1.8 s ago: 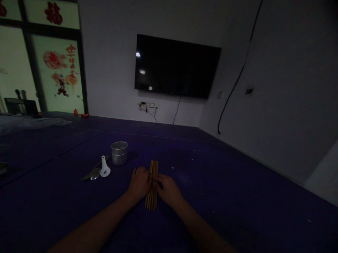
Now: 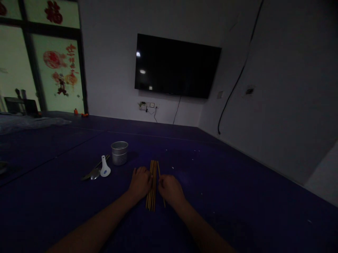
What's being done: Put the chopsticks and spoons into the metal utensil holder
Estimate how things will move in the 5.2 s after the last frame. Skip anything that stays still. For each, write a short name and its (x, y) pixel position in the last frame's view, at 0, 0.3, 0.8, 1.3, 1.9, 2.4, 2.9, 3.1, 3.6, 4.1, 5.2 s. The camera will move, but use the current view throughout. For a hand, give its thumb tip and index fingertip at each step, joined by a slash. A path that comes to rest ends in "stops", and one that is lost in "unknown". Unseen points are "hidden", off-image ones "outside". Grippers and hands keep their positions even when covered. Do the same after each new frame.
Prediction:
single wooden chopstick: (161, 183) (161, 183) (153, 179) (145, 185) (146, 184) hidden hidden hidden hidden hidden hidden
left hand: (151, 176)/(150, 178) (151, 175)/(150, 178) (152, 168)/(154, 174) (147, 175)/(145, 178) (148, 173)/(147, 177) (149, 173)/(148, 176) stops
right hand: (162, 184)/(158, 185) (162, 184)/(158, 182) (153, 181)/(151, 181) (156, 182)/(152, 180) (155, 184)/(150, 180) stops

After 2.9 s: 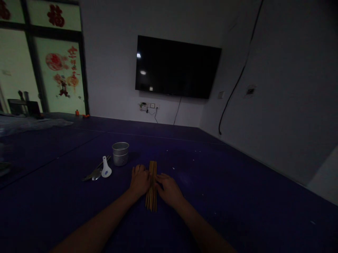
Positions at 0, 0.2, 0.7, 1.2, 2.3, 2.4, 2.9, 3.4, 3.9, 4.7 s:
white ceramic spoon: (106, 168) (106, 168) (106, 168) (106, 168) (106, 168) (106, 168) (106, 168) (106, 168) (108, 168) (105, 158)
left hand: (150, 173)/(149, 177) (151, 174)/(149, 178) (151, 174)/(149, 178) (151, 173)/(149, 178) (152, 174)/(149, 178) (152, 174)/(149, 178) (134, 167)/(131, 171) (108, 160)/(100, 165) (107, 163)/(102, 167) (100, 154)/(99, 158)

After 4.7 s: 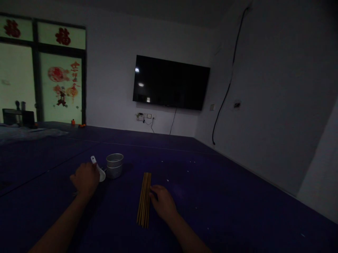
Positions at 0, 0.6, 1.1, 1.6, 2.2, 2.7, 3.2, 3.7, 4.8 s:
white ceramic spoon: (99, 170) (154, 196) (159, 192) (158, 192) (156, 192) (154, 189) (155, 191) stops
left hand: (94, 165)/(92, 170) (149, 195)/(153, 194) (156, 202)/(162, 199) (161, 206)/(160, 208) (159, 205)/(156, 207) (156, 202)/(152, 204) (153, 207)/(153, 202) (153, 207)/(153, 193) (152, 200)/(147, 184)
right hand: (151, 194)/(148, 189) (151, 196)/(145, 195) (161, 190)/(153, 183) (160, 188)/(155, 186) (160, 189)/(154, 188) (158, 189)/(153, 184) (156, 192)/(153, 187) stops

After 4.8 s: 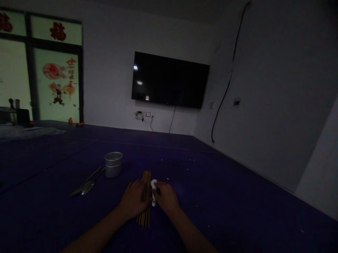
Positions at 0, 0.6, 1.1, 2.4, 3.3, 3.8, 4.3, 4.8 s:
large metal spoon: (93, 181) (93, 181) (93, 181) (100, 171) (97, 171) (117, 164) (154, 184) (155, 177)
left hand: (151, 199)/(146, 183) (149, 199)/(147, 183) (149, 198)/(146, 183) (97, 175)/(97, 177) (94, 174)/(95, 175) (118, 167)/(120, 161) (147, 186)/(151, 183) (144, 184)/(149, 178)
right hand: (154, 190)/(152, 184) (154, 190)/(151, 186) (154, 189)/(152, 184) (154, 188)/(152, 182) (154, 188)/(152, 183) (156, 182)/(154, 179) (154, 187)/(150, 179) (154, 187)/(149, 182)

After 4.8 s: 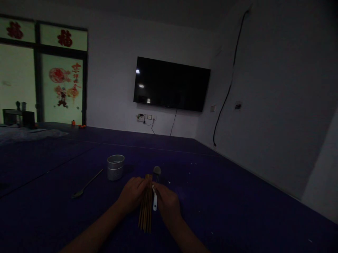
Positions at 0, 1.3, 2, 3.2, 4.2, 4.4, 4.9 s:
large metal spoon: (157, 181) (165, 192) (164, 198) (164, 196) (164, 195) (164, 195) (164, 198)
slim long-handled metal spoon: (89, 184) (89, 184) (89, 184) (89, 184) (90, 182) (87, 176) (138, 172)
left hand: (146, 188)/(150, 182) (145, 187)/(145, 190) (145, 188)/(145, 192) (142, 186)/(141, 190) (93, 179)/(96, 181) (88, 176)/(88, 176) (131, 177)/(138, 172)
right hand: (156, 190)/(150, 186) (168, 196)/(164, 191) (165, 194)/(164, 188) (167, 195)/(160, 188) (165, 188)/(159, 188) (165, 187)/(159, 187) (161, 185)/(160, 173)

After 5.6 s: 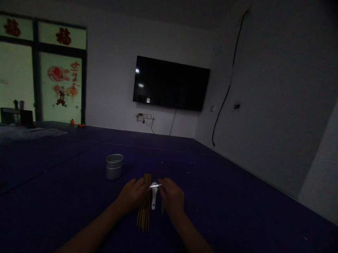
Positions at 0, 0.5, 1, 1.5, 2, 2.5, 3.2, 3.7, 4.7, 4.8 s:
slim long-handled metal spoon: (152, 187) (151, 180) (148, 181) (153, 182) (174, 188) (173, 191) (173, 193) (171, 195) (169, 198) (169, 198)
left hand: (148, 189)/(149, 187) (139, 180)/(143, 177) (132, 179)/(139, 175) (137, 181)/(143, 174) (139, 181)/(142, 177) (139, 181)/(143, 177) (139, 181)/(143, 178) (140, 182)/(144, 179) (140, 182)/(143, 182) (138, 180)/(141, 180)
right hand: (160, 185)/(156, 182) (163, 185)/(162, 180) (158, 185)/(159, 183) (159, 185)/(155, 188) (179, 189)/(175, 191) (177, 192)/(175, 194) (174, 191)/(175, 193) (173, 191)/(171, 194) (169, 190)/(170, 194) (169, 189)/(169, 193)

